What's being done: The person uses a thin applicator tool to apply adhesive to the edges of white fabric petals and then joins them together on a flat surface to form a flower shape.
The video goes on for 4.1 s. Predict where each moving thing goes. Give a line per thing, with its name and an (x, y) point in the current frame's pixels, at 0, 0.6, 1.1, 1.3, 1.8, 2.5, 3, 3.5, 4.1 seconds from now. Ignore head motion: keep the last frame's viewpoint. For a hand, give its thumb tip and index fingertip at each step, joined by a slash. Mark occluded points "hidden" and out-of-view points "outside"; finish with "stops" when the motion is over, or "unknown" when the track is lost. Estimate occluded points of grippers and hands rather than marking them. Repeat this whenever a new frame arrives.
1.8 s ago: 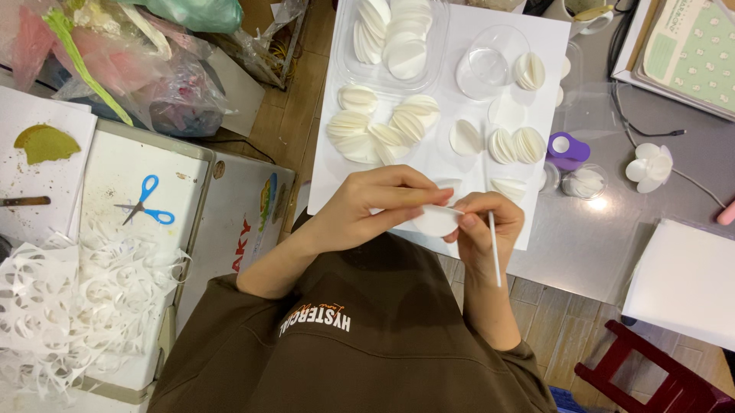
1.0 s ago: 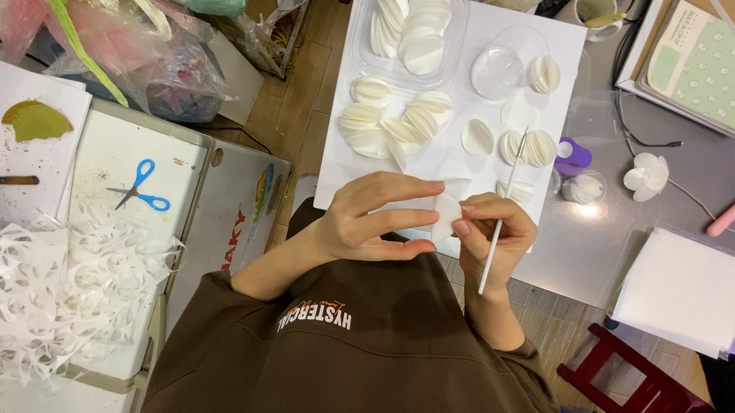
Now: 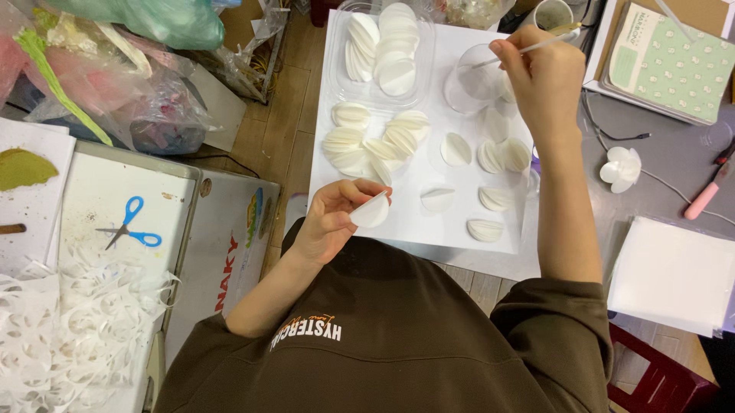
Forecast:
thin white applicator brush: (528, 48) (547, 212) (515, 232) (541, 238) (553, 151) (523, 63) (504, 229) (490, 243) (456, 219)
folded white petal stack: (371, 211) (396, 208) (409, 226) (404, 217) (345, 184) hidden hidden hidden (419, 228)
left hand: (349, 218)/(365, 203) (371, 208)/(388, 202) (381, 222)/(401, 216) (378, 215)/(397, 208) (331, 197)/(336, 159) (386, 225)/(416, 173) (392, 217)/(421, 170) (392, 215)/(418, 170) (396, 250)/(396, 202)
right hand: (504, 43)/(509, 54) (542, 191)/(526, 189) (509, 256)/(487, 220) (511, 242)/(499, 214) (517, 109)/(520, 98) (503, 63)/(500, 70) (462, 219)/(455, 206) (449, 238)/(443, 227) (430, 228)/(439, 224)

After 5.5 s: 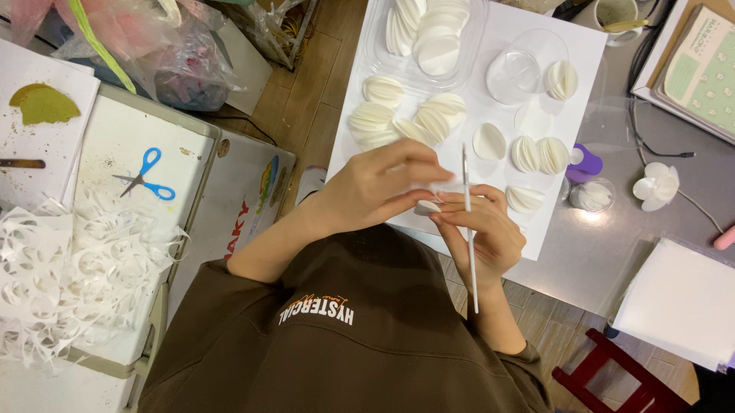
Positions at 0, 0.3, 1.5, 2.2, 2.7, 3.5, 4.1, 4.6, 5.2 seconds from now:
thin white applicator brush: (470, 227) (488, 229) (479, 227) (474, 234) (479, 234) (483, 216) (493, 211) (489, 208) (462, 225)
folded white petal stack: (428, 206) (447, 203) (439, 196) (440, 206) (434, 212) (443, 199) (457, 204) (460, 204) (441, 208)
left hand: (429, 199)/(438, 179) (431, 200)/(417, 185) (428, 200)/(413, 204) (427, 201)/(419, 181) (425, 214)/(404, 187) (419, 205)/(429, 188) (429, 200)/(439, 184) (433, 216)/(442, 198) (431, 217)/(432, 205)
right hand: (432, 211)/(447, 218) (454, 211)/(473, 215) (441, 197)/(458, 205) (437, 214)/(451, 224) (437, 215)/(458, 224) (456, 211)/(468, 202) (467, 208)/(478, 206) (472, 204)/(476, 202) (427, 214)/(441, 208)

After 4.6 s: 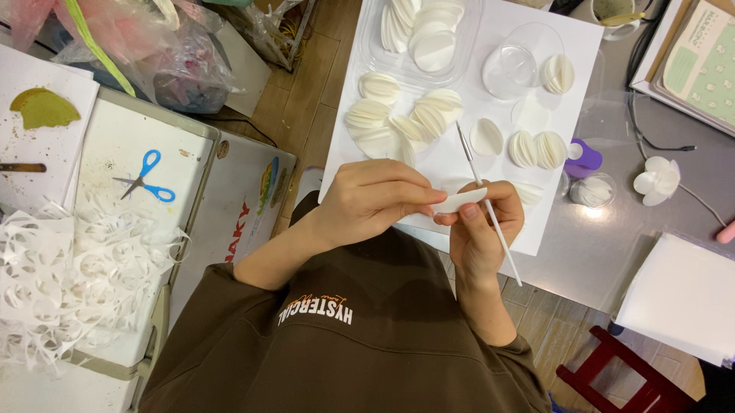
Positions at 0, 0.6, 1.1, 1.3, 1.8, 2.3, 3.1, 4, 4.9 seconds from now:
thin white applicator brush: (488, 204) (461, 221) (462, 224) (462, 222) (479, 214) (494, 210) (507, 210) (511, 210) (538, 211)
folded white petal stack: (458, 201) (440, 205) (428, 208) (427, 202) (422, 195) stops
folded white petal: hidden hidden (372, 210) (342, 175) (370, 157) (459, 189) (478, 199) hidden (489, 185)
left hand: (431, 213)/(439, 194) (429, 214)/(430, 202) (401, 216)/(406, 194) (376, 168)/(362, 160) (376, 154)/(363, 154) (445, 188)/(448, 179) (430, 48)/(422, 39) (469, 193)/(481, 185) (433, 48)/(422, 34)
right hand: (471, 201)/(475, 199) (426, 211)/(440, 205) (429, 215)/(438, 207) (433, 207)/(440, 200) (447, 199)/(460, 188) (453, 194)/(474, 181) (482, 195)/(486, 183) (477, 195)/(489, 177) (505, 184)/(518, 190)

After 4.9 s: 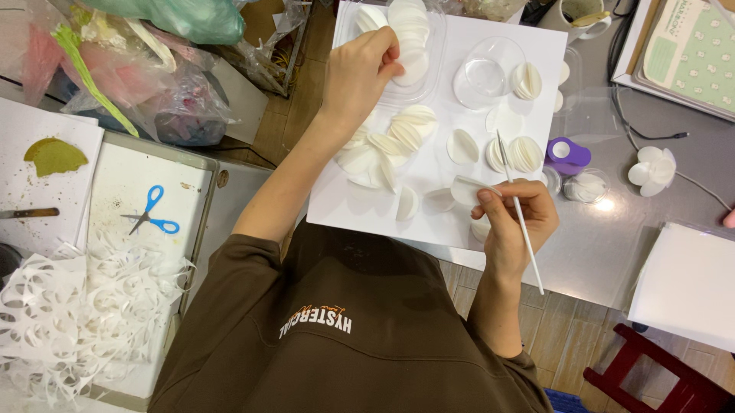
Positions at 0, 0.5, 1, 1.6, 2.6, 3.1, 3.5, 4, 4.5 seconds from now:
thin white applicator brush: (519, 212) (518, 203) (481, 222) (490, 227) (482, 231) (452, 247) (551, 88) (533, 45) (526, 233)
folded white petal: (469, 190) (473, 178) (448, 200) (441, 217) (421, 224) (424, 223) (390, 199) (385, 199) (406, 212)
left hand: (403, 66)/(389, 55) (412, 93)/(400, 89) (440, 197)/(455, 167) (420, 200)/(436, 182) (406, 247)/(405, 217) (407, 242)/(418, 215) (371, 211)/(383, 193) (362, 205)/(376, 194) (379, 214)/(400, 204)
right hand: (484, 189)/(498, 193) (484, 176)/(497, 182) (454, 209)/(463, 203) (473, 223)/(459, 210) (438, 220)/(451, 202) (414, 227)/(424, 229) (539, 83)/(524, 80) (509, 57)/(508, 59) (497, 254)/(468, 229)

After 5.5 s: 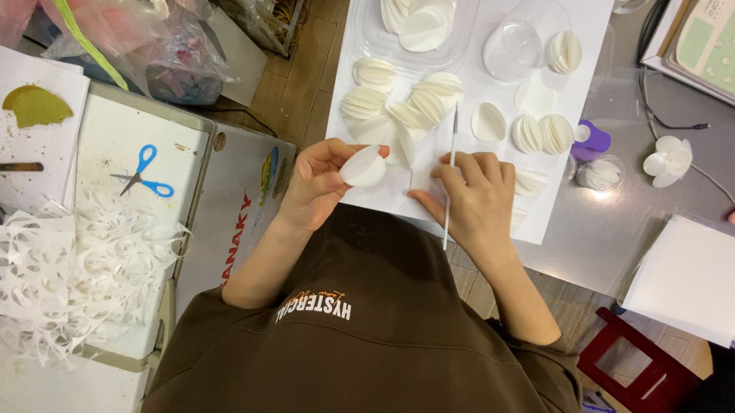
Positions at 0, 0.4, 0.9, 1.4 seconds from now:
thin white applicator brush: (450, 178) (471, 205) (500, 241) (482, 234)
folded white petal stack: (413, 178) (435, 194) (433, 220) (424, 215)
folded white petal: (363, 168) (373, 178) (415, 208) (419, 210)
left hand: (340, 178)/(361, 156) (351, 189)/(368, 166) (393, 229)/(405, 197) (400, 236)/(412, 202)
right hand: (413, 194)/(438, 177) (430, 206)/(446, 206) (446, 237)/(452, 232) (436, 224)/(437, 220)

